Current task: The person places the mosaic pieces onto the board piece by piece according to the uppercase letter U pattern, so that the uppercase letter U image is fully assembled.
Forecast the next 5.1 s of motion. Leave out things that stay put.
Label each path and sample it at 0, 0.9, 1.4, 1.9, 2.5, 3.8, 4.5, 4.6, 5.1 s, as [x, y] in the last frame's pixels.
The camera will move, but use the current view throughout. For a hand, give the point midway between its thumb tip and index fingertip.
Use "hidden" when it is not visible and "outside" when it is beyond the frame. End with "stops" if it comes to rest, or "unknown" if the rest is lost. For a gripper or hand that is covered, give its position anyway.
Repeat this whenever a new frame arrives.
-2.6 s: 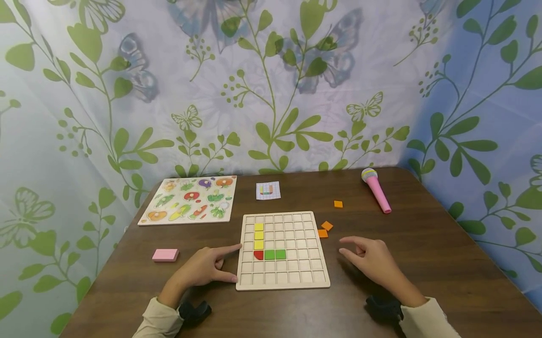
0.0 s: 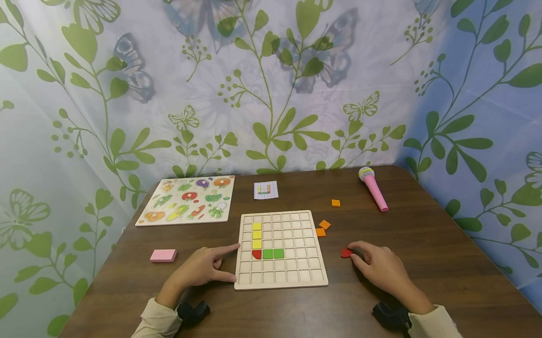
red quarter-circle mosaic tile: [346, 253] [343, 251] [341, 252] [339, 253] [341, 254] [336, 253] [329, 257] [326, 257] [313, 260]
right hand: [354, 254] [348, 254] [346, 255] [341, 255] [343, 254] [340, 257] [330, 260] [329, 261] [315, 265]

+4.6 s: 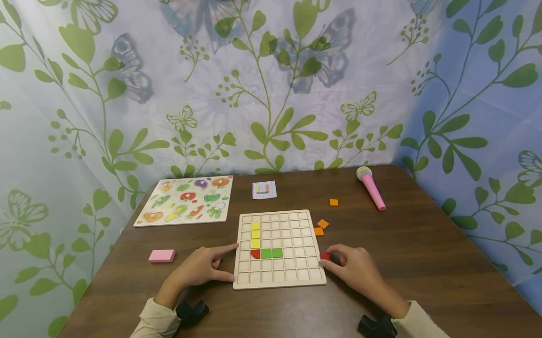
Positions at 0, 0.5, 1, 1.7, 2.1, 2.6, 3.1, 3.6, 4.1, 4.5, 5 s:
red quarter-circle mosaic tile: [324, 256] [311, 259] [303, 258] [291, 249] stops
right hand: [327, 260] [313, 264] [306, 263] [294, 253] [291, 255] [290, 254] [290, 254] [292, 250] [322, 226] [339, 217] [343, 207]

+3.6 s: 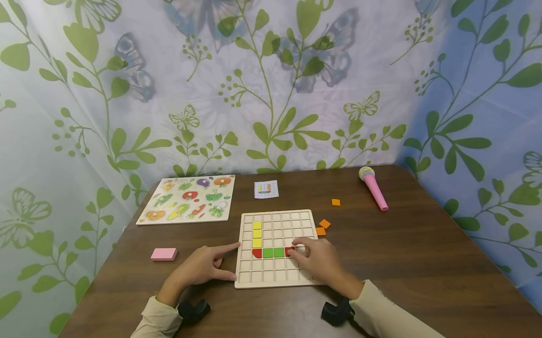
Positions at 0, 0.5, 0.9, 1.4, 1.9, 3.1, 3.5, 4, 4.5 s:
orange square mosaic tile: [336, 202] [336, 202] [336, 202] [336, 202] [335, 202] [332, 206] [325, 212] [313, 215] [299, 226]
right hand: [294, 250] [324, 227] [341, 217] [345, 207] [342, 202] [338, 209] [331, 214] [319, 217] [305, 229]

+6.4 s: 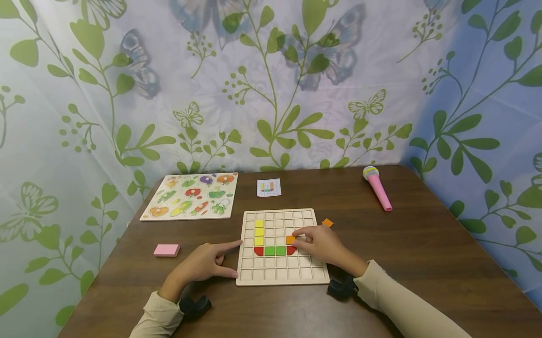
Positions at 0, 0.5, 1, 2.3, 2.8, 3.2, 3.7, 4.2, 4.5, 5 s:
right hand: [296, 241] [298, 238] [305, 234] [334, 226] [334, 226] [334, 225] [334, 225] [332, 225] [328, 226] [325, 229]

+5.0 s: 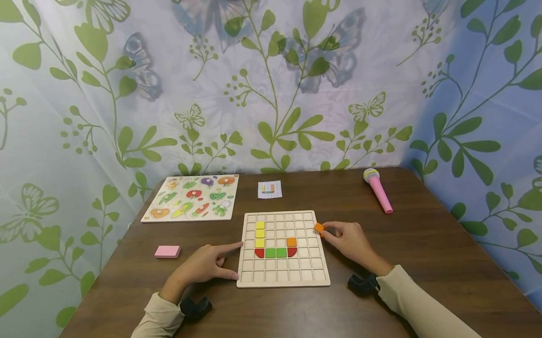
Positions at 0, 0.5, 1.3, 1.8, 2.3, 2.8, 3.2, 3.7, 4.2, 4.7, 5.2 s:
orange square mosaic tile: [318, 227] [314, 231] [302, 233] [295, 232] [295, 232] [291, 232] stops
right hand: [326, 231] [321, 234] [308, 236] [301, 233] [301, 233] [299, 234] [298, 236] [298, 237] [300, 235] [316, 232] [329, 233]

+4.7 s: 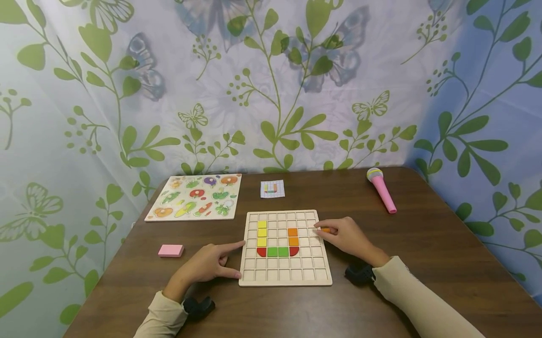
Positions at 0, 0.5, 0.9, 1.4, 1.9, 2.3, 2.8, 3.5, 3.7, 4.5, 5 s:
orange square mosaic tile: [326, 230] [326, 230] [325, 232] [326, 232] [326, 232] [326, 231] [325, 231] [324, 226] [321, 225] [304, 221] [303, 219]
right hand: [319, 231] [332, 233] [332, 233] [331, 234] [331, 234] [331, 234] [332, 233] [330, 229] [327, 228] [311, 222] [308, 219]

